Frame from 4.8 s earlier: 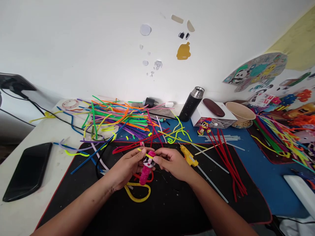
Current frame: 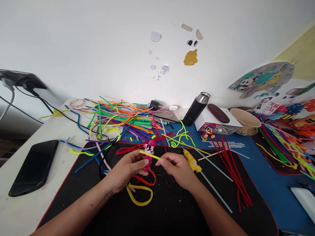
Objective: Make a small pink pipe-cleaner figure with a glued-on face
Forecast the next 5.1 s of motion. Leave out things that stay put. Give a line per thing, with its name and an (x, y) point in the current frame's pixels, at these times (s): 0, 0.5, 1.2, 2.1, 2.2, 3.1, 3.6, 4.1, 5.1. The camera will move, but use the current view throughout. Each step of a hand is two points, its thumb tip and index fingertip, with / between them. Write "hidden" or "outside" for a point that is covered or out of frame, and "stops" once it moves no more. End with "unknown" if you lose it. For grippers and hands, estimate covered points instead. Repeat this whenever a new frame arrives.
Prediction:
pink pipe-cleaner figure with face: (149, 155) (151, 156) (153, 158) (152, 158) (152, 158) (155, 165) (155, 174) (155, 174) (157, 164)
short yellow pipe cleaner: (150, 155) (149, 156) (151, 157) (153, 159) (153, 159) (156, 166) (157, 177) (157, 177) (156, 166)
left hand: (152, 160)/(150, 156) (154, 163)/(154, 158) (152, 154)/(155, 158) (151, 154)/(152, 158) (151, 155)/(152, 158) (154, 161)/(156, 165) (153, 169)/(158, 175) (155, 167)/(159, 174) (156, 168)/(158, 167)
right hand: (158, 158)/(156, 165) (156, 158)/(156, 167) (156, 159)/(155, 167) (158, 159)/(158, 166) (159, 158)/(158, 165) (160, 162)/(160, 165) (159, 177)/(152, 158) (159, 178)/(154, 169) (159, 165)/(158, 163)

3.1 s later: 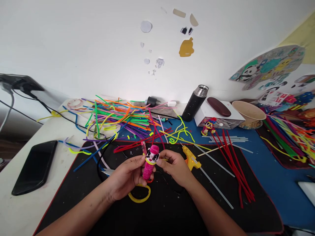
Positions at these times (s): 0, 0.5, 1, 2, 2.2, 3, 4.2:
pink pipe-cleaner figure with face: (150, 163) (150, 172) (150, 171) (153, 161) (152, 161) (152, 158) (151, 156)
short yellow pipe cleaner: (151, 163) (152, 175) (152, 175) (152, 164) (151, 163) (150, 161) (149, 161)
left hand: (148, 158)/(152, 163) (147, 167)/(154, 173) (149, 165)/(154, 172) (150, 166)/(154, 165) (150, 164)/(152, 165) (149, 160)/(150, 164) (146, 158)/(148, 160)
right hand: (155, 160)/(157, 162) (153, 175)/(148, 156) (153, 176)/(149, 166) (154, 162)/(155, 161) (154, 162)/(155, 162) (154, 159)/(155, 162) (152, 157)/(153, 162)

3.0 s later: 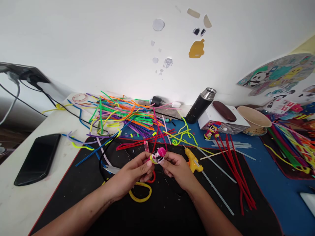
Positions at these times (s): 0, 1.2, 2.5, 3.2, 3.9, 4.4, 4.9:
pink pipe-cleaner figure with face: (156, 158) (155, 156) (154, 156) (153, 153) (152, 155) (155, 164) (152, 160)
short yellow pipe cleaner: (154, 161) (152, 162) (151, 162) (152, 161) (151, 161) (157, 179) (156, 175)
left hand: (153, 161)/(153, 164) (150, 158)/(152, 160) (149, 154)/(149, 160) (148, 154)/(147, 158) (149, 154)/(146, 159) (151, 162)/(150, 165) (148, 160)/(145, 163)
right hand: (158, 160)/(158, 162) (156, 157)/(156, 162) (156, 158)/(157, 163) (155, 159)/(153, 165) (155, 159)/(154, 166) (157, 156)/(152, 157) (154, 157)/(155, 164)

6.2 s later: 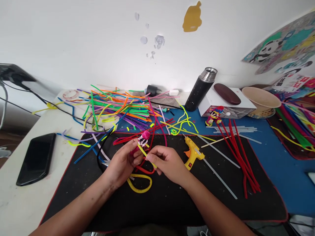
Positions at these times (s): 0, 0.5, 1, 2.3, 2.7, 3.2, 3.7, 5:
pink pipe-cleaner figure with face: (141, 144) (141, 145) (141, 145) (143, 146) (145, 147) (142, 146) (143, 144) (147, 152)
left hand: (140, 141)/(137, 149) (142, 143)/(136, 153) (142, 144)/(136, 155) (143, 145)/(137, 156) (145, 147)/(139, 158) (143, 146)/(138, 158) (142, 143)/(141, 152) (143, 151)/(144, 156)
right hand: (146, 155)/(149, 162) (148, 153)/(152, 160) (149, 152)/(153, 159) (151, 151)/(153, 158) (153, 149)/(155, 156) (153, 150)/(154, 155) (148, 153)/(149, 156) (149, 152)/(152, 156)

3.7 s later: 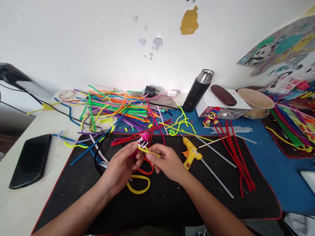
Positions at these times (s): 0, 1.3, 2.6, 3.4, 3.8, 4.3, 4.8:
pink pipe-cleaner figure with face: (141, 144) (145, 153) (138, 141) (142, 150) stops
left hand: (140, 143)/(139, 152) (142, 152)/(142, 156) (136, 143)/(135, 149) (139, 148)/(140, 154) stops

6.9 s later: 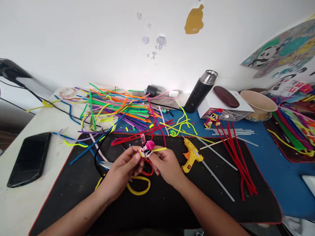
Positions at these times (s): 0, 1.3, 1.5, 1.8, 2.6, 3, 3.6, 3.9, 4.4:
short yellow pipe cleaner: (154, 151) (145, 152) (146, 154) (147, 154) (146, 153) (147, 154) (143, 156) (144, 159) (148, 156)
left hand: (143, 153)/(143, 153) (141, 151)/(139, 160) (142, 152)/(140, 161) (143, 152)/(141, 160) (140, 152)/(138, 164) (142, 153)/(141, 161) (143, 155)/(143, 154) (144, 157)/(144, 157) (147, 153)/(146, 154)
right hand: (145, 152)/(147, 161) (149, 156)/(145, 151) (150, 155)/(147, 153) (150, 154)/(147, 154) (147, 155)/(145, 153) (149, 154)/(146, 155) (146, 155)/(147, 155) (148, 161)/(150, 161) (146, 151)/(148, 153)

